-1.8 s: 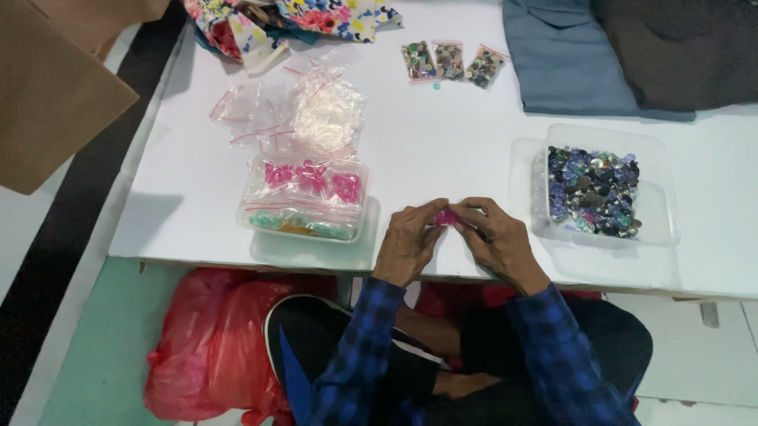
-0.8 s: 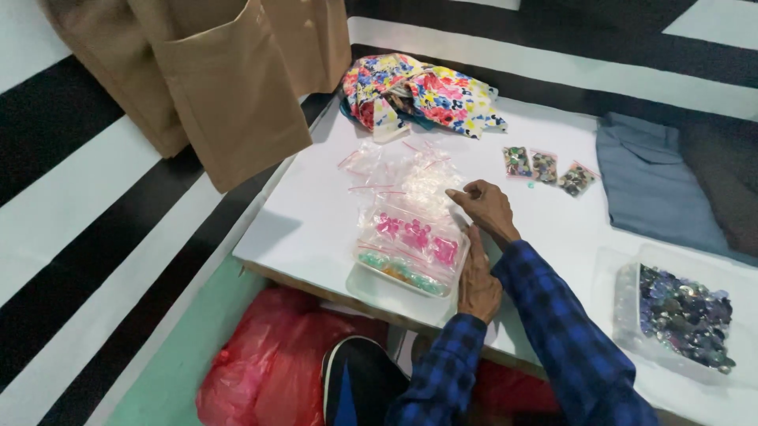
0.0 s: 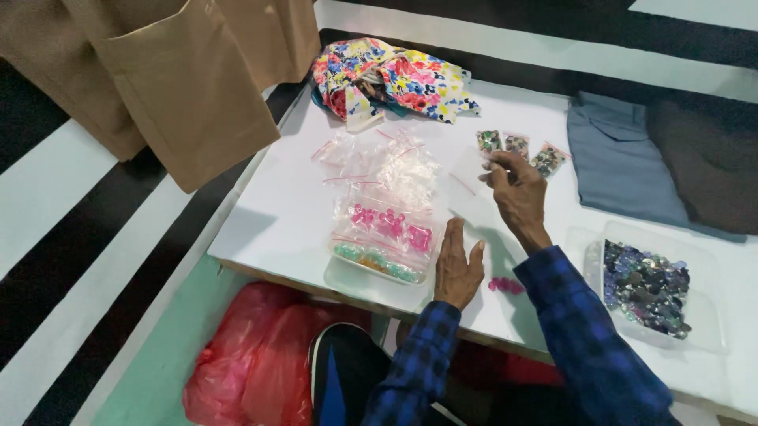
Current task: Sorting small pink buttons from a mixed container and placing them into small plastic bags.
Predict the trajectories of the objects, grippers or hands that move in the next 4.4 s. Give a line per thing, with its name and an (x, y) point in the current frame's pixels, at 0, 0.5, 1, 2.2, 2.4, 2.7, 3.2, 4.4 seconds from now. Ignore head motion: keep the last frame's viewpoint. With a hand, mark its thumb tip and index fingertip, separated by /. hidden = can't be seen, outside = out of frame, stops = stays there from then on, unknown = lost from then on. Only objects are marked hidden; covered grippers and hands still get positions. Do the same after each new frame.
small clear zip bag: (471, 175) (518, 219) (524, 226) (526, 248) (536, 258) (545, 266) (530, 268) (508, 264)
left hand: (481, 245)/(462, 221) (502, 242)/(505, 238) (515, 240)/(510, 242) (512, 252)/(514, 252) (529, 258)/(529, 239) (530, 280)/(540, 265) (519, 277)/(517, 277) (492, 270)/(489, 260)
right hand: (493, 166)/(488, 157) (548, 213)/(546, 209) (554, 233)/(571, 220) (545, 262)/(524, 249) (558, 267)/(541, 266) (571, 278)/(552, 271) (556, 279)/(535, 268) (524, 262)/(521, 249)

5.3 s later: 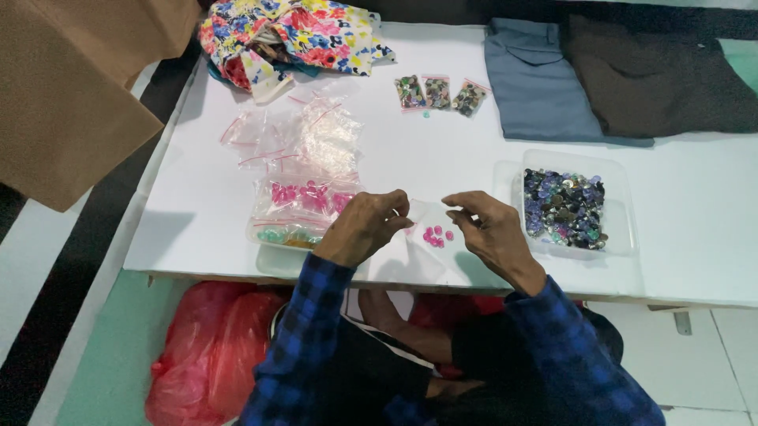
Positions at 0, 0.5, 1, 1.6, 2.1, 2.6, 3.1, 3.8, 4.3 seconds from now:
small clear zip bag: (418, 218) (413, 217) (414, 220) (405, 215) (409, 215) (403, 212) (412, 219) (402, 219) (405, 220)
small pink buttons: (437, 239) (437, 239) (437, 239) (437, 239) (437, 239) (428, 249) (433, 218) hidden hidden
small pink button: (449, 235) (436, 225) (423, 214) hidden hidden hidden hidden hidden hidden
small pink button: (429, 231) (429, 231) (429, 231) (424, 234) (434, 204) hidden hidden hidden hidden
left hand: (407, 224)/(403, 215) (406, 225)/(402, 217) (408, 226)/(405, 218) (397, 223)/(394, 215) (399, 222)/(396, 215) (394, 223)/(391, 215) (404, 228)/(401, 219) (392, 229)/(389, 221) (404, 225)/(396, 220)
right hand: (452, 212)/(446, 199) (444, 233)/(442, 225) (426, 217)/(418, 210) (442, 237)/(427, 232) (430, 210)/(433, 196) (439, 258)/(431, 243) (430, 216)/(426, 209) (427, 233)/(423, 226) (405, 239)/(425, 183)

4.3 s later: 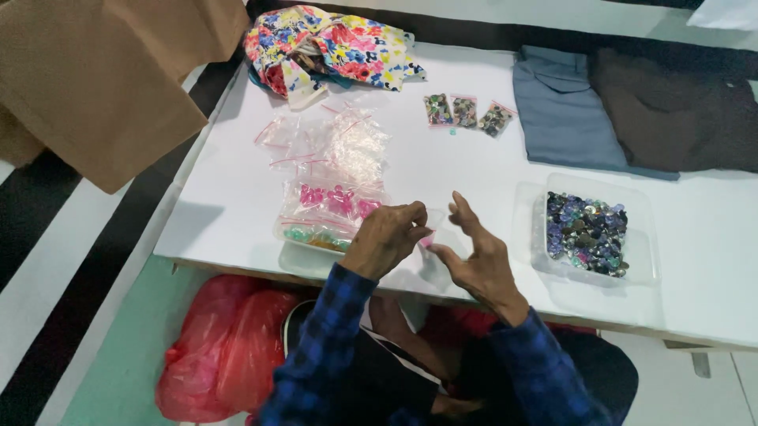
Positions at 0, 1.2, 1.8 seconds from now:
small clear zip bag: (430, 227) (424, 222) (306, 191)
left hand: (428, 232)/(422, 226) (405, 215)/(401, 212) (299, 221)/(266, 212)
right hand: (430, 245)/(454, 192) (427, 236)/(427, 220) (304, 179)/(305, 169)

